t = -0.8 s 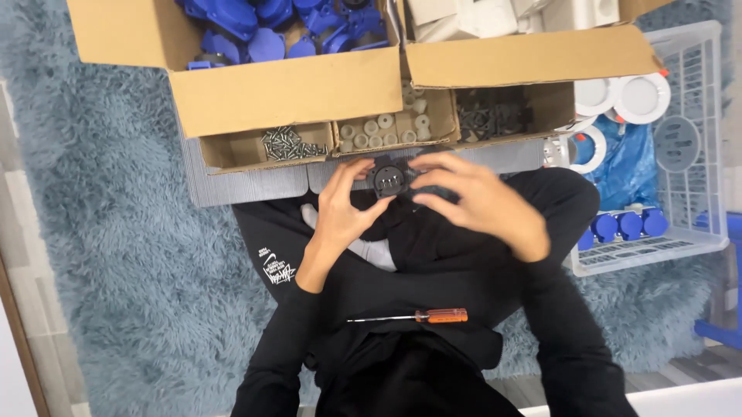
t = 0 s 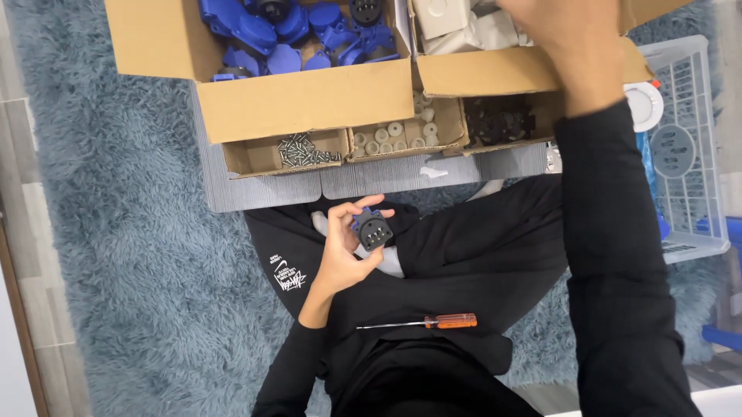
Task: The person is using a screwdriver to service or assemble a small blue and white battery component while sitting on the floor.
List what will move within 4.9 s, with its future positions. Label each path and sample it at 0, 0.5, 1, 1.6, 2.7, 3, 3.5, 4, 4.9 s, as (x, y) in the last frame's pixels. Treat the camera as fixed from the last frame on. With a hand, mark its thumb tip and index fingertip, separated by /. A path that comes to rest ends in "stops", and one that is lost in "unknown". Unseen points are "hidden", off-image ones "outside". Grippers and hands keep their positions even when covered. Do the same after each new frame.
blue socket cap with black insert: (372, 229) (364, 228) (390, 227) (418, 212) (404, 220) (386, 233) (344, 228) (346, 226) (367, 236)
white plastic socket housing: hidden (454, 186) (405, 202) (418, 194) (400, 198) (385, 207) (352, 206) (352, 205) (366, 214)
left hand: (382, 244)/(362, 217) (374, 246)/(357, 205) (402, 243)/(388, 200) (425, 228)/(424, 192) (419, 236)/(388, 175) (397, 246)/(370, 196) (349, 232)/(347, 190) (350, 232)/(344, 199) (374, 243)/(361, 205)

